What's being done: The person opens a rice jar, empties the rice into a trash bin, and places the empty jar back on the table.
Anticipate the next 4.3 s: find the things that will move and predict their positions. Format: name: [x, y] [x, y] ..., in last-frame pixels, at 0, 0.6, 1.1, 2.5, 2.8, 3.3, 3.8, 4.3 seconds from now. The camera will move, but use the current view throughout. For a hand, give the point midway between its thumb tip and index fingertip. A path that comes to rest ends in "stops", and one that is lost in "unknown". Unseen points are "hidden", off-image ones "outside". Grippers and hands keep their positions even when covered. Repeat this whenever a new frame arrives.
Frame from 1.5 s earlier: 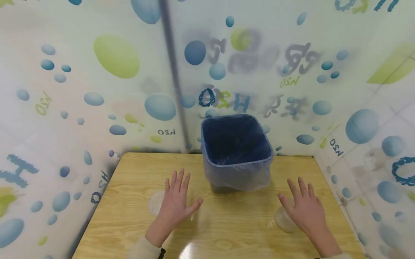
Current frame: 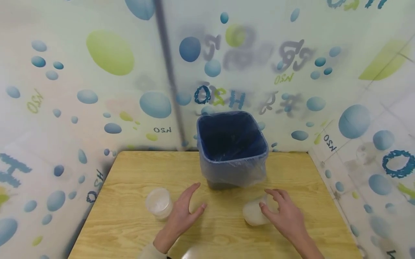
clear plastic rice jar: [257, 212] [226, 213] [219, 212] [214, 208] [214, 209] [213, 211] [214, 214] [213, 215]
clear round jar lid: [270, 206] [243, 207] [232, 205] [225, 201] [225, 202] [225, 203] [226, 207] [225, 210]
left hand: [198, 194] [219, 208] [219, 211] [214, 208] [215, 209] [215, 210] [217, 212] [216, 215]
right hand: [259, 197] [233, 199] [220, 199] [216, 195] [217, 197] [218, 199] [219, 203] [217, 206]

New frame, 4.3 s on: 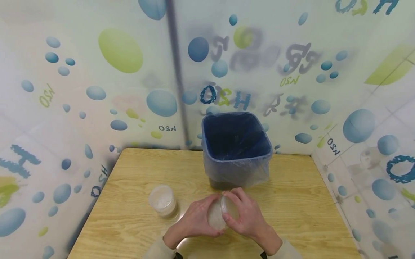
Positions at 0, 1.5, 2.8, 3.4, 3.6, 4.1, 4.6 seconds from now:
clear plastic rice jar: [216, 213] [215, 210] [217, 203] [217, 204] [217, 205] stops
clear round jar lid: [228, 208] [226, 207] [229, 198] [229, 198] [229, 199] [228, 203] [227, 204]
left hand: [218, 214] [219, 212] [219, 201] [220, 202] [220, 204] stops
right hand: [220, 204] [218, 204] [222, 190] [222, 192] [222, 195] [220, 201] [220, 201]

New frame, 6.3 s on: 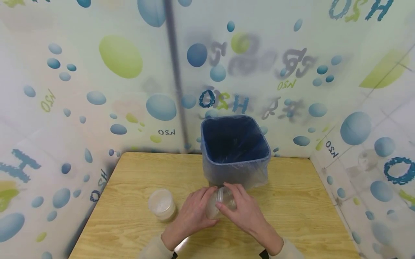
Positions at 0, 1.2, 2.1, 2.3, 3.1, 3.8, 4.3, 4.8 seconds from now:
right hand: [217, 194] [216, 205] [216, 206] [218, 199] [216, 194] [216, 199] [216, 204] [218, 208]

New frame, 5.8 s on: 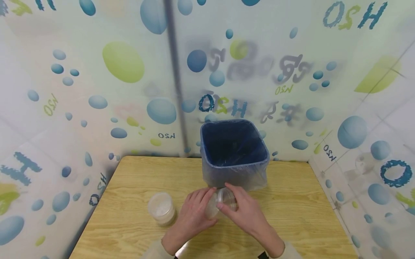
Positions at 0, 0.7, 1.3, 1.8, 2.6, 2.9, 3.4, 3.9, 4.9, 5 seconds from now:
right hand: [218, 194] [217, 198] [216, 203] [217, 205] [220, 193] [218, 195] [216, 198] [216, 200] [218, 195] [217, 195]

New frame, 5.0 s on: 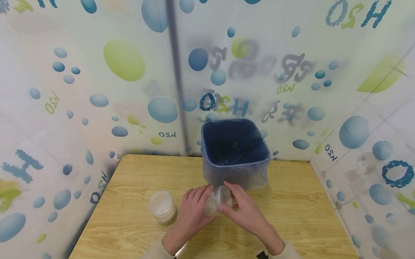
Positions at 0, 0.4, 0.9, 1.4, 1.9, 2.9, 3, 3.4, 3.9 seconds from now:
clear plastic rice jar: [211, 203] [212, 203] [212, 202] [210, 198] [206, 196] [199, 190] [198, 189] [196, 187] [194, 184]
clear round jar lid: [224, 198] [225, 198] [225, 198] [240, 202] [256, 206] [267, 212] [267, 212] [270, 216] [270, 216]
left hand: [210, 202] [210, 201] [210, 201] [206, 198] [202, 196] [195, 190] [195, 190] [193, 188] [190, 186]
right hand: [218, 194] [217, 194] [218, 195] [231, 200] [248, 203] [259, 212] [259, 212] [265, 193] [274, 162]

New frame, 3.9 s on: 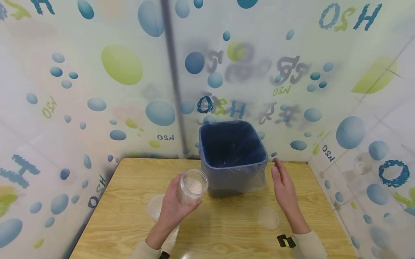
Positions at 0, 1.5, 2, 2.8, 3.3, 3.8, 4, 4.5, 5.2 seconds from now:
clear plastic rice jar: [192, 187] [181, 163] [187, 157] [195, 149] [195, 148] [196, 148] stops
left hand: [188, 188] [176, 166] [183, 158] [192, 148] [194, 148] [194, 147] stops
right hand: [271, 163] [254, 159] stops

